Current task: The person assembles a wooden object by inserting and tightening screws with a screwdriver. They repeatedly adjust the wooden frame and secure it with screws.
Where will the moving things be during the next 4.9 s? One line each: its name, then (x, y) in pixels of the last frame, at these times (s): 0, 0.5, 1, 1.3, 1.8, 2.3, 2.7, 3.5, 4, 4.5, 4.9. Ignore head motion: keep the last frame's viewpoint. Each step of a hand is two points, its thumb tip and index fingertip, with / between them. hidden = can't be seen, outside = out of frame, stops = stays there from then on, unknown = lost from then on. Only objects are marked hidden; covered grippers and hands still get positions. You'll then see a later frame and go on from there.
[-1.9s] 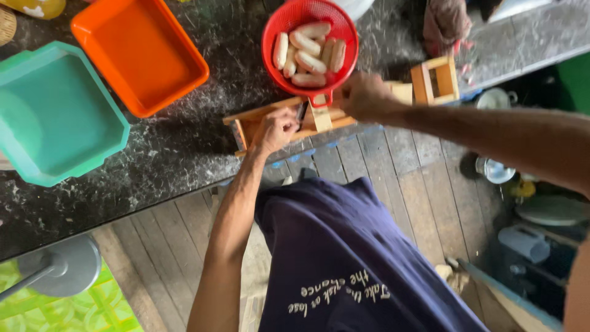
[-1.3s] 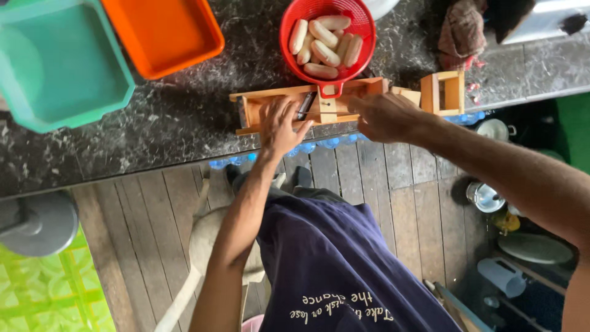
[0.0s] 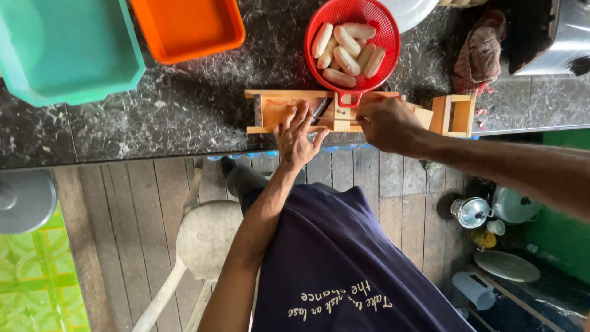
long thin screwdriver: (339, 119) (344, 124) (352, 126) (353, 130) (351, 132) (352, 130) (352, 132) (355, 129) (343, 126) (350, 123) (353, 126)
left hand: (327, 132)/(311, 110) (327, 132)/(311, 110) (327, 132)/(311, 111) (327, 125)/(326, 119) (323, 125)/(322, 121) (313, 142)/(314, 87) (313, 141)/(314, 88) (314, 140)/(314, 89) (313, 139)/(312, 86) (317, 138)/(308, 85) (316, 136)/(305, 83)
right hand: (362, 117)/(357, 117) (372, 126)/(380, 131) (379, 133)/(378, 122) (380, 137)/(371, 132) (388, 142)/(375, 131) (382, 142)/(379, 136) (383, 147)/(386, 145) (377, 133)/(380, 138) (377, 135)/(366, 125) (373, 131)/(381, 141) (382, 137)/(381, 136)

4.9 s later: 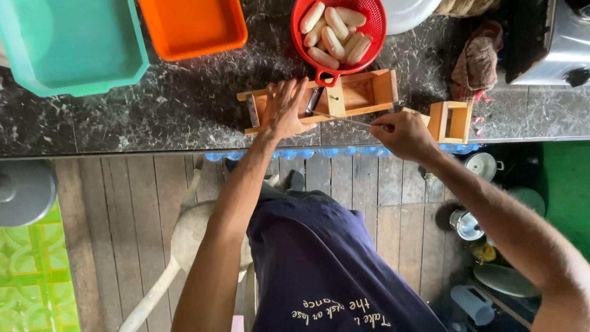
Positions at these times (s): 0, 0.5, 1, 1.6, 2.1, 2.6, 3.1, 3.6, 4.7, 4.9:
wooden mandoline slicer: (319, 101) (324, 102) (316, 113) (317, 114) (317, 113) (316, 111) (316, 111) (315, 111) (325, 116) (320, 114)
long thin screwdriver: (348, 120) (365, 124) (351, 106) (348, 108) (347, 109) (345, 103) (343, 105) (341, 108) (343, 111) (342, 105)
left hand: (312, 130)/(302, 76) (316, 105)/(307, 80) (313, 108)/(307, 92) (315, 110)/(309, 93) (315, 110)/(309, 92) (313, 109)/(308, 92) (314, 109)/(309, 92) (312, 111)/(306, 92) (321, 108)/(321, 107) (317, 107)/(316, 107)
right hand: (376, 130)/(376, 130) (392, 147)/(390, 137) (382, 113)/(375, 112) (381, 115)/(374, 112) (380, 114)/(368, 108) (370, 104)/(362, 103) (366, 110)/(363, 113) (370, 123)/(358, 106) (358, 124)/(359, 102) (373, 114)/(373, 99)

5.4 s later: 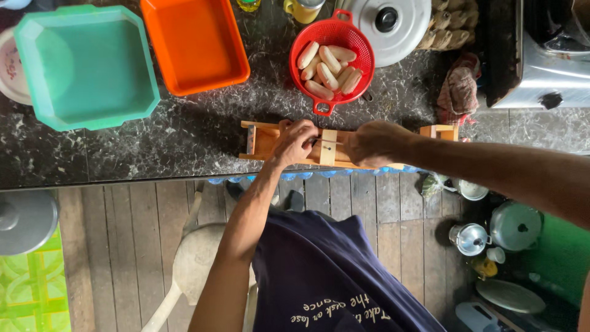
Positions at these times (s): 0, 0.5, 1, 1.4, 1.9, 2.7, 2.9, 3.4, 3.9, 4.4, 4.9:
wooden mandoline slicer: (313, 146) (314, 147) (318, 144) (320, 143) (331, 147) (325, 161) (324, 155) (293, 144) (262, 142) (261, 145) (259, 156)
long thin screwdriver: (334, 142) (327, 143) (346, 133) (370, 136) (392, 133) (429, 128) (435, 131) (395, 123) (380, 129) (343, 102) (271, 113)
left hand: (310, 143)/(315, 134) (311, 143)/(311, 132) (314, 141)/(318, 129) (316, 142)/(315, 123) (312, 134)/(312, 128) (313, 164)/(306, 144) (305, 168)/(305, 148) (270, 159)/(279, 154) (241, 151)/(244, 151) (232, 147)/(238, 149) (227, 154)/(225, 148)
right hand: (360, 147)/(365, 143) (349, 145)/(355, 149) (368, 128)/(378, 140) (394, 153)/(400, 160) (389, 147)/(404, 156) (400, 168)/(406, 162) (392, 167)/(397, 169) (363, 168)/(366, 171) (345, 162)/(340, 164) (329, 151)/(341, 144) (285, 156)/(290, 145)

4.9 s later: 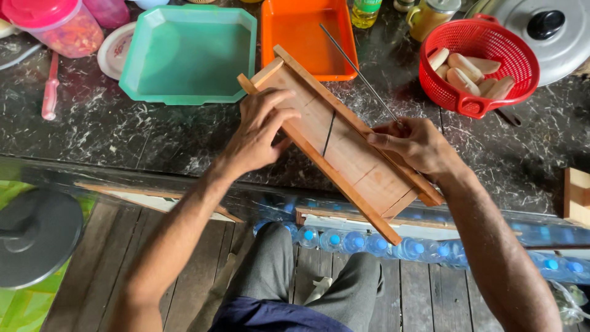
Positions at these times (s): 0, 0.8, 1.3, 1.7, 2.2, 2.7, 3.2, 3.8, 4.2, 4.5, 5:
wooden mandoline slicer: (334, 143) (340, 138) (342, 79) (337, 83) (335, 87) (331, 86) (329, 85) (329, 86) (325, 88) (319, 87) (318, 84)
long thin screwdriver: (363, 78) (418, 71) (481, 42) (490, 53) (488, 61) (479, 60) (473, 64) (476, 64) (475, 67) (477, 62) (485, 56)
left hand: (289, 140)/(294, 117) (332, 151)/(285, 106) (340, 105)/(290, 43) (333, 110)/(283, 45) (331, 115)/(284, 47) (330, 115)/(283, 50) (327, 115)/(283, 50) (326, 112)/(281, 46) (326, 112)/(280, 48) (326, 110)/(277, 51) (325, 109)/(266, 55)
right hand: (372, 143)/(377, 138) (383, 143)/(405, 152) (389, 127)/(410, 142) (381, 134)/(405, 154) (378, 140)/(403, 158) (376, 142)/(401, 160) (376, 141)/(399, 159) (376, 139)/(401, 158) (372, 141)/(398, 161) (368, 145)/(397, 164) (365, 146)/(400, 166)

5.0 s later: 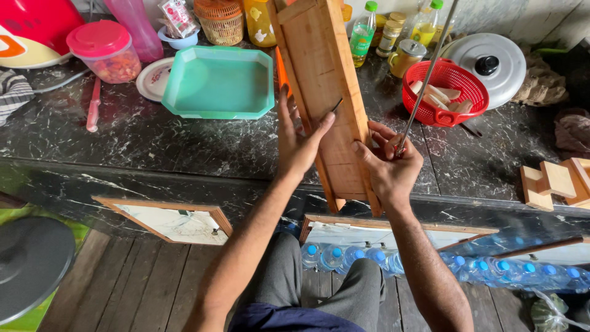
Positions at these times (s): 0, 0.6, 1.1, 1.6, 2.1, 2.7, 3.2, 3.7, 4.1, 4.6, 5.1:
wooden mandoline slicer: (324, 103) (310, 92) (288, 128) (311, 129) (336, 135) (347, 138) (359, 134) (370, 138) (363, 140) (358, 140) (363, 133)
long thin screwdriver: (427, 78) (298, 101) (339, 134) (368, 104) (387, 138) (394, 144) (425, 163) (419, 172) (377, 189) (373, 194) (367, 180)
left hand: (330, 120)/(283, 89) (327, 130)/(308, 99) (274, 144)/(275, 112) (291, 136)/(303, 120) (323, 132)/(338, 118) (329, 163)/(333, 121) (342, 150)/(352, 114) (360, 152)/(361, 120) (357, 154)/(362, 118) (335, 152)/(340, 119) (346, 143)/(365, 128)
right hand: (361, 144)/(387, 155) (326, 157)/(346, 146) (365, 169)/(366, 185) (335, 128)/(351, 137) (349, 141)/(363, 151) (352, 146)/(365, 154) (390, 161)/(389, 164) (408, 214)/(402, 212) (396, 230)/(396, 209) (389, 227)/(384, 211) (386, 222)/(384, 203)

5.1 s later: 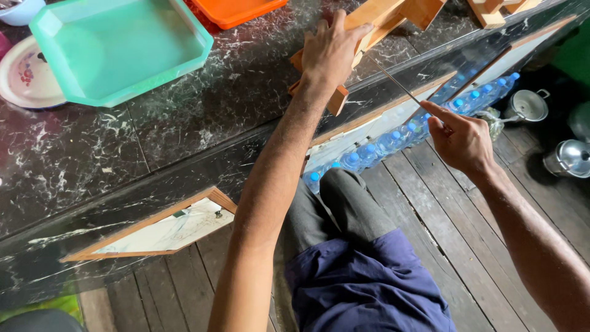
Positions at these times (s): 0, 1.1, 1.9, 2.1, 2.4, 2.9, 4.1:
wooden mandoline slicer: (364, 32) (377, 26) (380, 24) (381, 24) (383, 26) (380, 17) (375, 24)
left hand: (346, 51)/(366, 24) (342, 48)/(374, 23) (338, 75)/(364, 19) (337, 73)/(364, 22) (338, 74)/(364, 25) (343, 71)/(372, 17) (332, 75)/(366, 24)
right hand: (433, 120)/(426, 102) (425, 125)/(419, 109) (424, 122)/(418, 103) (422, 124)/(417, 106) (424, 122)/(417, 110) (435, 104)/(433, 88) (426, 107)/(421, 101)

